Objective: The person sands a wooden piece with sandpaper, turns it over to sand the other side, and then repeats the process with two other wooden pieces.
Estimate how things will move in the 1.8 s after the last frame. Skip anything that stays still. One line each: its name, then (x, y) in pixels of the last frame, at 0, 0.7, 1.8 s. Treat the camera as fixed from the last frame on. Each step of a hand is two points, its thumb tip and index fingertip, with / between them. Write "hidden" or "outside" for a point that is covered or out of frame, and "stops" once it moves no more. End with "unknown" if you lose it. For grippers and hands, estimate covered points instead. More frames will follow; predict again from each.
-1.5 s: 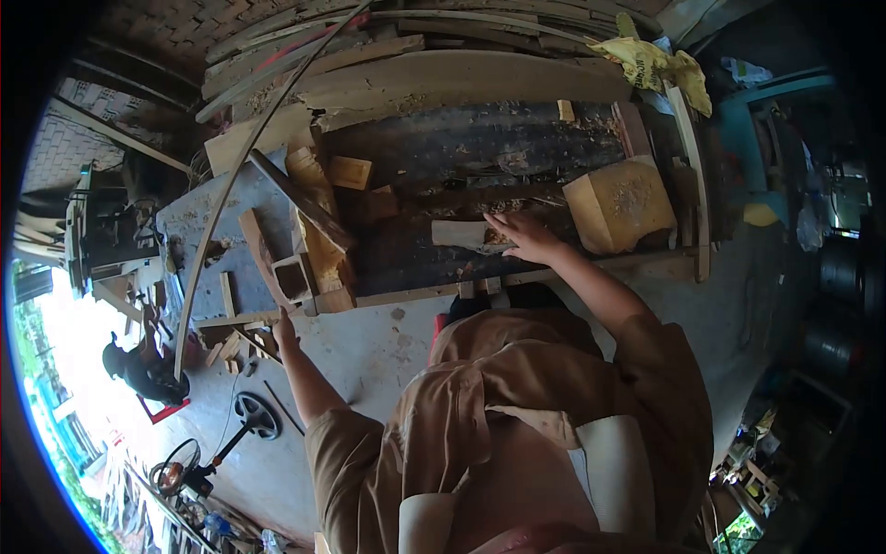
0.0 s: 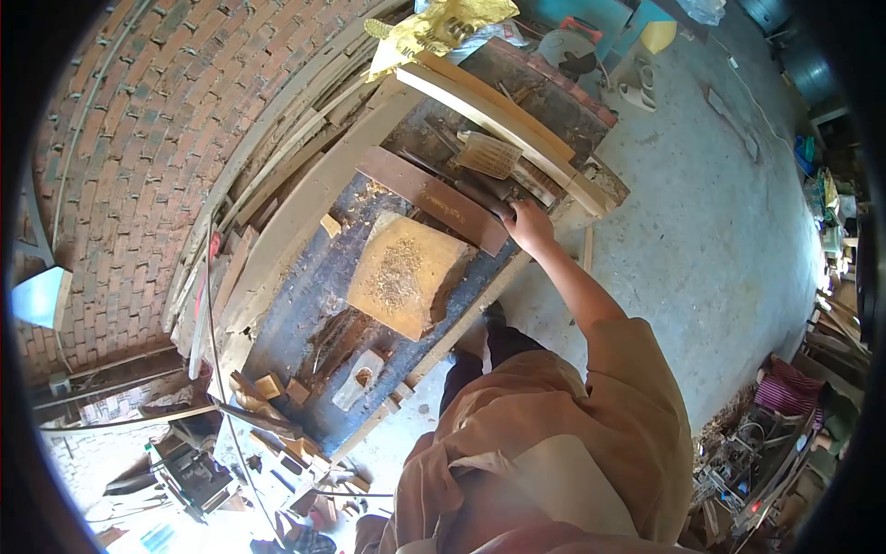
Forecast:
long chisel with dark wooden handle: (472, 191) (471, 192) (489, 179)
right hand: (506, 216)/(514, 205) (500, 217)/(508, 204) (532, 181)/(522, 201)

